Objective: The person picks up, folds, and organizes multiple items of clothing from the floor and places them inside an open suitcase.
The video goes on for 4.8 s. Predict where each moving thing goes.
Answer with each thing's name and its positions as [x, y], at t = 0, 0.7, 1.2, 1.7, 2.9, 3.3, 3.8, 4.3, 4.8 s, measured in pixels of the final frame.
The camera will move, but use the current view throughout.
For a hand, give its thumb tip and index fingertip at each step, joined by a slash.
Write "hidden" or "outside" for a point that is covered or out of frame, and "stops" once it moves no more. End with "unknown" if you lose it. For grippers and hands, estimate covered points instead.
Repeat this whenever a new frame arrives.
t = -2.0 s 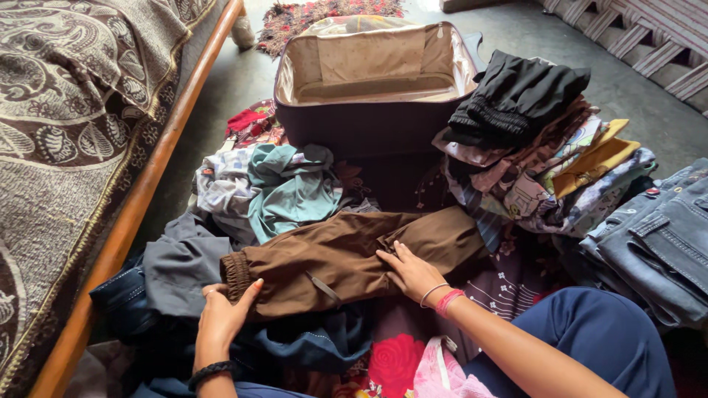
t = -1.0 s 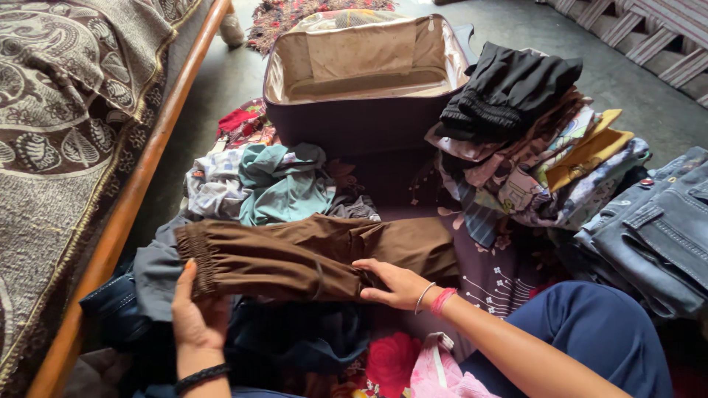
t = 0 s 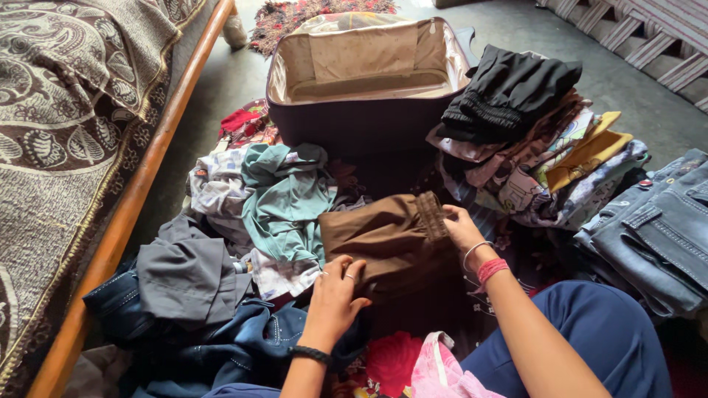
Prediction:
brown pants: [384, 243] [383, 250] [382, 253] [387, 251] [517, 80] [516, 89] stops
teal t-shirt: [287, 201] [287, 201] [287, 201] [287, 201] [287, 201] [287, 201] [293, 211] [342, 224] [351, 219]
left hand: [366, 300]/[359, 261] [360, 292]/[357, 274] [361, 302]/[362, 282] [367, 301]/[358, 277] [335, 269]/[328, 253] [336, 267]/[328, 255] [302, 260]/[291, 248] [405, 329]/[419, 315] [354, 271]/[357, 263]
right hand: [441, 220]/[442, 209] [424, 236]/[432, 218] [423, 242]/[438, 222] [421, 238]/[429, 234] [521, 134]/[510, 143] [480, 161]/[481, 164] [397, 255]/[392, 248] [390, 261]/[379, 265] [435, 216]/[407, 223]

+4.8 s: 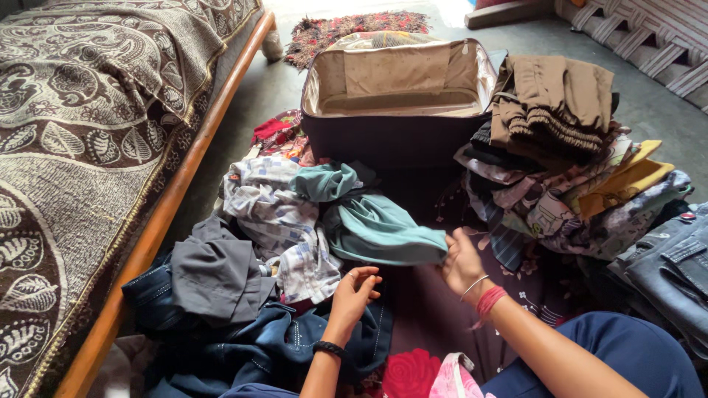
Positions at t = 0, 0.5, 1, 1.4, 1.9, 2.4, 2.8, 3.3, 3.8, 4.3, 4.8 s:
teal t-shirt: [374, 226] [367, 231] [410, 225] [389, 237] [411, 265] [414, 262] [441, 282] [442, 280] [449, 289] [444, 281] [441, 290]
left hand: [373, 277]/[376, 270] [367, 278]/[367, 263] [364, 259]/[360, 254] [378, 264]/[375, 258] [473, 330]/[481, 318] [379, 261]/[387, 257] [353, 251]/[341, 240] [331, 248]/[345, 247] [369, 265]/[374, 266] [334, 250]/[341, 253] [352, 263]/[367, 263]
right hand: [457, 227]/[428, 233] [402, 286]/[393, 271] [489, 197]/[482, 211] [400, 271]/[397, 281] [390, 258]/[387, 257] [394, 274]/[390, 265] [420, 291]/[414, 280] [429, 278]/[422, 268] [421, 280]/[415, 274] [421, 279]/[416, 277] [425, 284]/[421, 286]

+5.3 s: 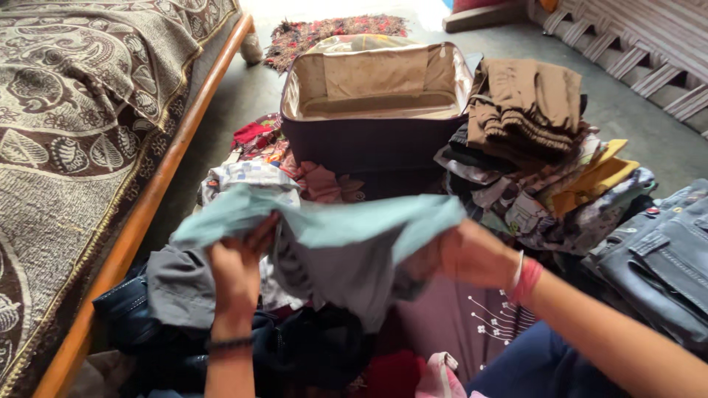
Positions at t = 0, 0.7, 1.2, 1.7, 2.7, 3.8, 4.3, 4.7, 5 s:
teal t-shirt: [337, 243] [380, 236] [365, 250] [379, 253] [391, 257] [396, 263] stops
left hand: [212, 219]/[236, 197] [280, 304]/[275, 303] [292, 304]/[283, 304] [326, 300]/[318, 311] [387, 325]/[381, 323] [334, 289]/[319, 261] [314, 271]/[324, 276] [310, 267]/[325, 273] [323, 269]/[327, 278]
right hand: [441, 244]/[432, 253] [495, 182]/[457, 189] [437, 258]/[450, 244] [467, 219]/[462, 216] [396, 277]/[387, 279] [372, 336]/[364, 324] [377, 331]/[375, 317] [378, 326]/[380, 315] [378, 322]/[379, 312]

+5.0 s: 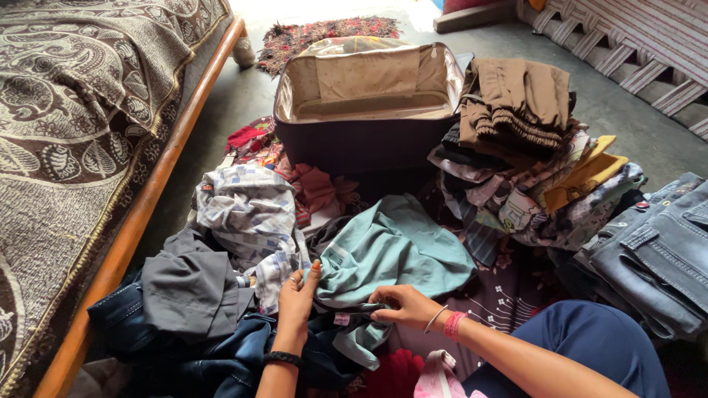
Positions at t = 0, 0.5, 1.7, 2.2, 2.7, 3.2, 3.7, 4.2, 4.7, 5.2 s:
teal t-shirt: [389, 260] [387, 259] [381, 263] [390, 258] [386, 259] [399, 259] [381, 263] [385, 255] [365, 259] [363, 260]
left hand: [318, 266]/[323, 276] [300, 265]/[309, 260] [322, 262]/[301, 237] [356, 283]/[334, 249] [344, 270]/[316, 236] [377, 298]/[355, 250] [340, 272]/[323, 243] [329, 272]/[329, 266] [254, 270]/[247, 259] [325, 316]/[327, 290]
right hand: [374, 318]/[375, 307] [374, 297]/[375, 305] [376, 280]/[375, 277] [373, 291]/[363, 261] [375, 276]/[374, 273] [381, 296]/[372, 290] [394, 242]/[389, 238] [423, 225]/[426, 181] [436, 224]/[431, 216] [455, 270]/[469, 250]

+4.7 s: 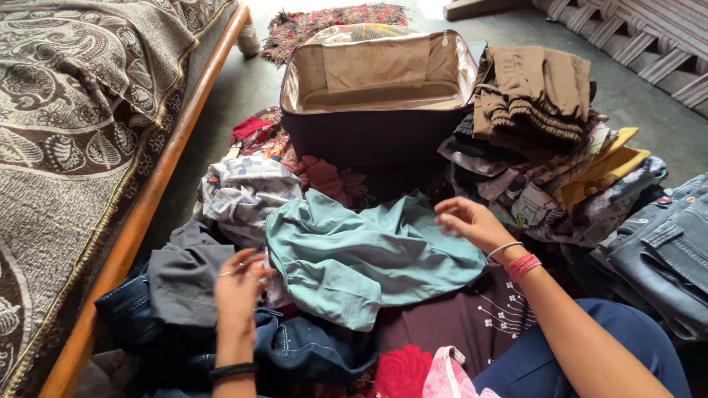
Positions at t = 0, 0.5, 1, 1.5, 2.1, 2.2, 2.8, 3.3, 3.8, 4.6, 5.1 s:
teal t-shirt: [371, 254] [368, 255] [361, 235] [350, 237] [345, 211] [338, 195] [359, 217] [355, 259] [349, 254] [349, 266] [348, 241]
left hand: [258, 266]/[250, 254] [330, 313]/[332, 287] [226, 272]/[220, 268] [226, 271]/[224, 273] [213, 219]/[214, 217] [208, 183]/[210, 178] [219, 269]/[218, 268] [300, 287]/[295, 281] [295, 319]/[285, 309] [273, 315]/[283, 307] [247, 254]/[243, 258]
right hand: [444, 220]/[439, 210] [462, 265]/[475, 245] [480, 197]/[477, 189] [460, 211]/[464, 202] [456, 193]/[447, 149] [462, 165]/[449, 134] [471, 174]/[469, 157] [466, 280]/[461, 265] [469, 297]/[463, 286] [482, 289]/[480, 282] [454, 249]/[455, 226]

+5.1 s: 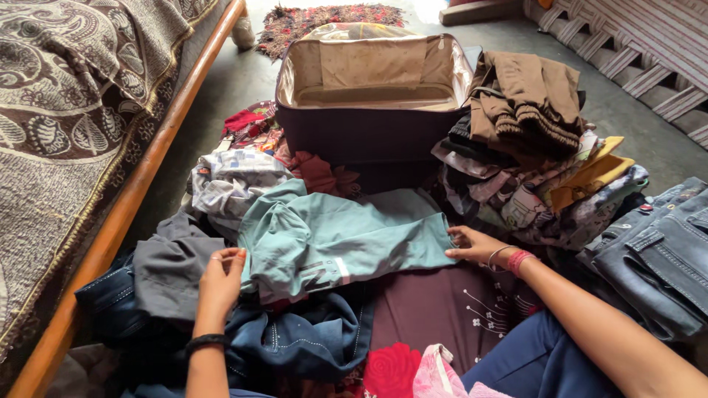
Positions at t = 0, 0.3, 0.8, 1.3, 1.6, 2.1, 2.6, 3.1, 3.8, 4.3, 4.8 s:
teal t-shirt: [345, 241] [346, 238] [355, 253] [363, 256] [362, 255] [356, 257] [353, 257] [357, 260] [365, 263] stops
left hand: [242, 250]/[237, 254] [258, 257]/[246, 264] [251, 303]/[234, 307] [282, 267]/[267, 252] [287, 265]/[279, 244] [268, 258]/[237, 239] [284, 241]/[259, 216] [278, 238]/[260, 218] [279, 257]/[286, 236] [278, 251]/[272, 241] [271, 243]/[268, 236]
right hand: [449, 253]/[449, 230] [449, 245]/[453, 244] [474, 237]/[480, 226] [461, 245]/[461, 226] [439, 278]/[427, 260] [440, 278]/[426, 260] [420, 284]/[423, 259] [428, 284]/[423, 259] [426, 281]/[420, 258] [426, 271]/[424, 255] [345, 251]/[341, 212]

